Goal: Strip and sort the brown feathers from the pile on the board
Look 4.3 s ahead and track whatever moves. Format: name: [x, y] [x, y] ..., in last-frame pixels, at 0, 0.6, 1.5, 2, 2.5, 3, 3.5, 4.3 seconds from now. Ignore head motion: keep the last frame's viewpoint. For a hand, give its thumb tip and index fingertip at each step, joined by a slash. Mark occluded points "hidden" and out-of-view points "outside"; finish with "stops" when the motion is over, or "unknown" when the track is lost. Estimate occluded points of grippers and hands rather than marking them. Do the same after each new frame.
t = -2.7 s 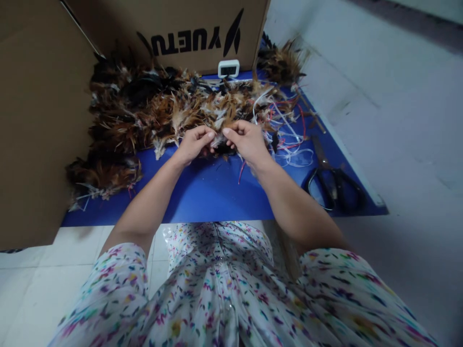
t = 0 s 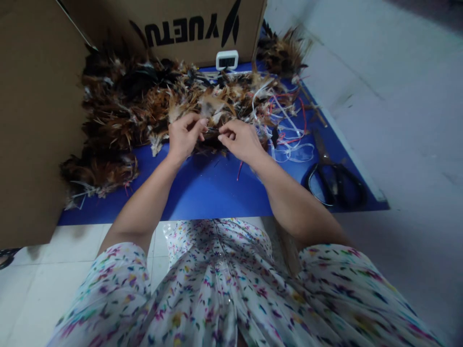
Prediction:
bunch of brown feathers: [208, 108] [175, 91] [172, 106] [175, 108] [179, 110] [177, 109] [176, 109] [188, 110]
broad black feather: hidden [206, 141] [207, 134] [215, 118] [221, 123] hidden hidden hidden
left hand: [207, 118]/[205, 126] [179, 101]/[182, 113] [174, 116]/[176, 126] [179, 120]/[179, 129] [182, 122]/[182, 130] [181, 122]/[181, 129] [181, 123]/[181, 130] [197, 125]/[195, 132]
right hand: [219, 137]/[217, 134] [221, 146]/[217, 142] [225, 139]/[221, 141] [235, 128]/[232, 130] [238, 126]/[232, 124] [206, 138]/[206, 135] [211, 123]/[212, 125] [207, 119]/[205, 115]

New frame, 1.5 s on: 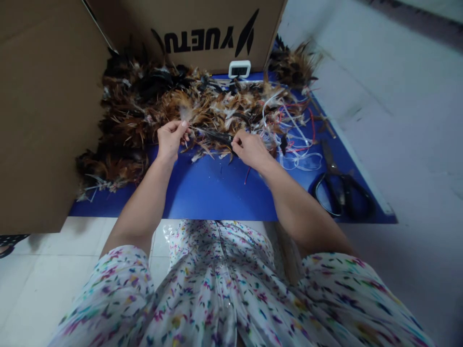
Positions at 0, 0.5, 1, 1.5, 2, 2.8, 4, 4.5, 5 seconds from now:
bunch of brown feathers: [187, 109] [190, 111] [193, 112] [192, 112] [191, 112] [203, 114] hidden [185, 117] [183, 106]
broad black feather: [218, 138] [227, 123] [233, 128] hidden hidden hidden hidden hidden hidden
small feather scrap with string: hidden hidden hidden hidden [223, 123] [219, 118] [150, 158] [139, 167] hidden
left hand: [188, 118]/[188, 128] [193, 123]/[191, 131] [195, 124]/[194, 132] [194, 124]/[193, 131] [194, 125]/[194, 131] [210, 128]/[208, 134] unknown
right hand: [235, 144]/[231, 145] [245, 134]/[242, 135] [248, 132]/[242, 129] [216, 141]/[216, 138] [222, 127]/[224, 129] [220, 123]/[219, 119] [158, 154]/[151, 159] [141, 156]/[137, 161] [211, 137]/[205, 137]

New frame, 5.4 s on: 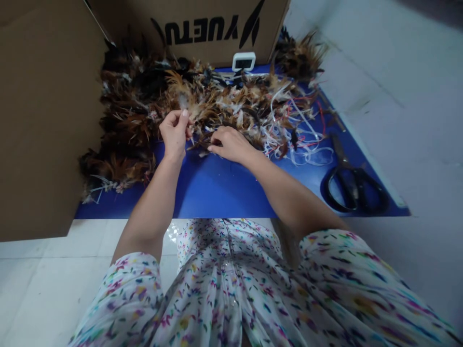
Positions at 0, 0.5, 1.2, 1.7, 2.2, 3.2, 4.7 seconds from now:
bunch of brown feathers: [183, 97] [188, 100] [191, 100] [210, 112] [221, 118] [218, 116] [227, 119]
small brown feather: hidden hidden [208, 137] [223, 132] [229, 132] [227, 131] hidden
left hand: [187, 105]/[190, 115] [192, 109]/[191, 120] [192, 109]/[192, 119] [215, 123]/[211, 131] [222, 130]/[219, 137] [221, 129]/[216, 136] [231, 135]/[221, 143]
right hand: [210, 148]/[210, 146] [219, 141]/[216, 145] [210, 143]/[208, 146] [232, 132]/[227, 134] [235, 129]/[230, 132] [237, 132]/[230, 132] [221, 129]/[225, 138]

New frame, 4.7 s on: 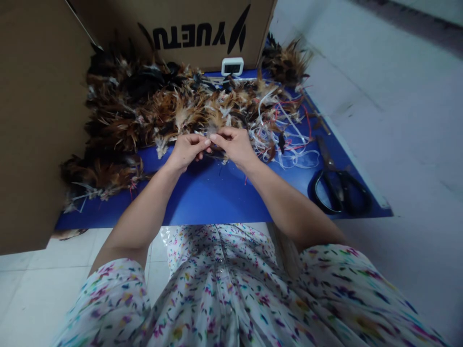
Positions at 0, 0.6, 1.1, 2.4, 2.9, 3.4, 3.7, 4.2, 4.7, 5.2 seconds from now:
bunch of brown feathers: [213, 124] [217, 126] [219, 121] [216, 123] [195, 114] [196, 114] [201, 119] [210, 124] stops
long dark brown feather: hidden hidden hidden hidden hidden [214, 151] [219, 150] [226, 155] [229, 158] [232, 161]
left hand: [217, 140]/[209, 148] [216, 142]/[211, 147] [219, 145]/[213, 146] [216, 141]/[212, 147] [201, 128]/[198, 135] [201, 130]/[198, 136] [206, 134]/[201, 138] [212, 139]/[207, 142] stops
right hand: [207, 134]/[213, 143] [207, 135]/[213, 143] [208, 129]/[218, 140] [206, 134]/[216, 143] [209, 151]/[211, 152] [217, 150]/[214, 154] [217, 142]/[217, 144] [215, 142]/[217, 143] [213, 146]/[217, 145] [209, 145]/[212, 140]

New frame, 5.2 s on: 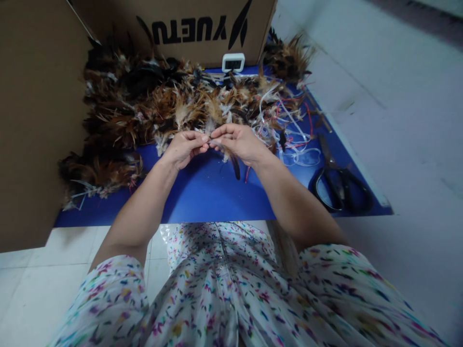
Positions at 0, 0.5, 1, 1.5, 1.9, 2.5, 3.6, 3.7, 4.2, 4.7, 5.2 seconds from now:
bunch of brown feathers: [211, 121] [211, 121] [211, 122] [214, 123] [217, 123] [217, 116] [185, 100] [184, 101] [191, 107] [199, 113] [199, 111]
long dark brown feather: [232, 159] [239, 136] [240, 141] [239, 121] [232, 119] hidden hidden hidden hidden hidden hidden
left hand: [213, 138]/[207, 140] [214, 139]/[208, 141] [216, 140]/[210, 143] [217, 139]/[209, 144] [219, 142]/[211, 147] [219, 137]/[214, 140] [190, 120]/[191, 125] [190, 120]/[191, 125] [197, 127]/[197, 128] [203, 133]/[202, 133] [202, 133]/[200, 131]
right hand: [209, 142]/[213, 137] [210, 138]/[211, 136] [212, 136]/[212, 135] [205, 141]/[214, 140] [206, 137]/[215, 142] [209, 131]/[215, 135] [209, 145]/[208, 141] [209, 145]/[208, 143] [216, 136]/[217, 139] [211, 136]/[218, 139] [202, 139]/[206, 135]

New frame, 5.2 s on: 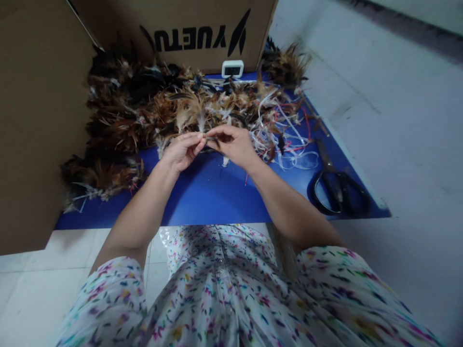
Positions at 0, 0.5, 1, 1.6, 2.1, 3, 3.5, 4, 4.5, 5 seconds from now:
bunch of brown feathers: [200, 116] [205, 119] [208, 122] [210, 124] [186, 108] [189, 108] [196, 112] [205, 117] [208, 119] [198, 114]
slender brown feather: [216, 140] [222, 130] [222, 127] [221, 127] hidden hidden hidden hidden hidden hidden
slender brown feather: hidden hidden hidden hidden hidden [218, 139] [221, 143] [221, 146] [221, 148] [216, 146]
left hand: [202, 137]/[200, 134] [207, 139]/[205, 140] [211, 143]/[209, 145] [213, 145]/[209, 147] [196, 124]/[191, 130] [198, 126]/[193, 132] [203, 133]/[200, 133] [210, 138]/[204, 139] [211, 139]/[206, 141] [205, 134]/[201, 136]
right hand: [203, 143]/[207, 138] [214, 130]/[215, 129] [213, 133]/[216, 132] [213, 137]/[215, 135] [216, 142]/[213, 142] [220, 135]/[221, 137] [218, 139]/[221, 136] [218, 142]/[218, 140] [218, 144]/[218, 142] [218, 141]/[215, 137]

